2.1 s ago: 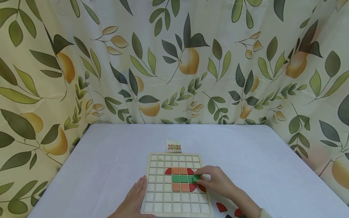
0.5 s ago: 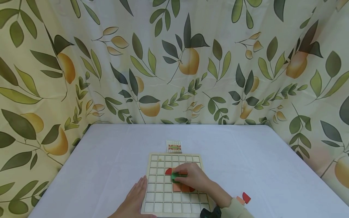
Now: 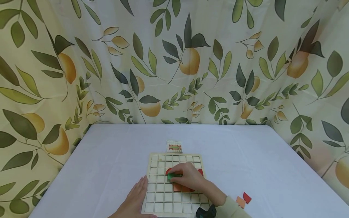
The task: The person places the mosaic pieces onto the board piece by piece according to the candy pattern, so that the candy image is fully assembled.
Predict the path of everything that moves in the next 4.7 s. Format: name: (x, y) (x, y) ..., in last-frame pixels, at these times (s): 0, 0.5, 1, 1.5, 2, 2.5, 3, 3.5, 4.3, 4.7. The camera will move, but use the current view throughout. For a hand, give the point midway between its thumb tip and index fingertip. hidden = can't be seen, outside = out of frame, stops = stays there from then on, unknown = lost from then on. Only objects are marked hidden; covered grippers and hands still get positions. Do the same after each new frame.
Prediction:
right hand: (175, 177) (174, 179) (174, 180) (173, 180) (176, 180) (195, 178) (214, 180) (230, 184) (247, 192) (248, 195)

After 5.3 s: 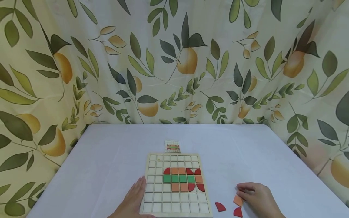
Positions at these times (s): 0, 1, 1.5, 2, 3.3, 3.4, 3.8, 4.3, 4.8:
red quarter-circle tile: (239, 189) (229, 184) (208, 179) (188, 179) (168, 185) stops
right hand: (242, 190) (233, 185) (212, 180) (193, 180) (171, 188) (171, 188) (170, 188) (170, 188) (179, 185)

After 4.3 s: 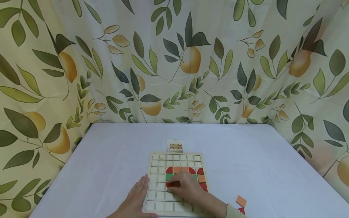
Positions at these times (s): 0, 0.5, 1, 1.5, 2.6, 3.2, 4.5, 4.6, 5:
red quarter-circle tile: (223, 208) (223, 208) (223, 208) (223, 208) (222, 205) (221, 203) (184, 176) (182, 174) (175, 170)
right hand: (172, 187) (181, 185) (200, 184) (218, 190) (226, 206) (222, 203) (187, 177) (185, 176) (178, 170)

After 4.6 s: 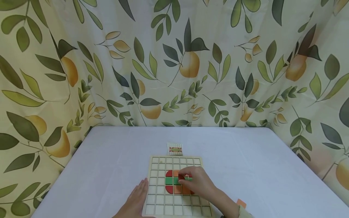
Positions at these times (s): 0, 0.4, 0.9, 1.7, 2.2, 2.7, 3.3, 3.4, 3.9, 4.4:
red quarter-circle tile: (181, 177) (174, 173) (167, 172) (163, 172) stops
right hand: (184, 178) (177, 173) (169, 172) (166, 173) (164, 173) (164, 173) (166, 176) (169, 178) (188, 183) (206, 189)

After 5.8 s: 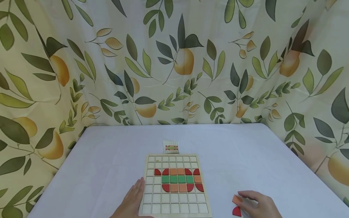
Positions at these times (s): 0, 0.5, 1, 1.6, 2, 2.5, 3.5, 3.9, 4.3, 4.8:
orange square tile: (237, 200) (237, 199) (237, 198) (237, 198) (228, 191) (208, 182) (174, 173) (167, 175) (162, 178) (160, 179)
right hand: (241, 198) (242, 200) (243, 199) (243, 199) (233, 191) (215, 182) (181, 174) (173, 175) (168, 179) (166, 179)

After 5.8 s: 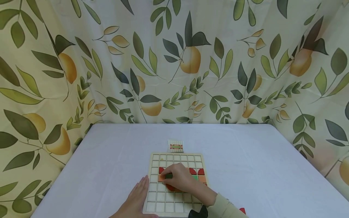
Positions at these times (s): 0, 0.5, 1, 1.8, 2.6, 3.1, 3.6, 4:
red quarter-circle tile: (243, 210) (243, 210) (243, 210) (243, 210) (242, 208) (239, 206) (237, 203) (219, 194)
right hand: (168, 180) (186, 183) (206, 186) (238, 208) (243, 209) (242, 208) (237, 204) (221, 195)

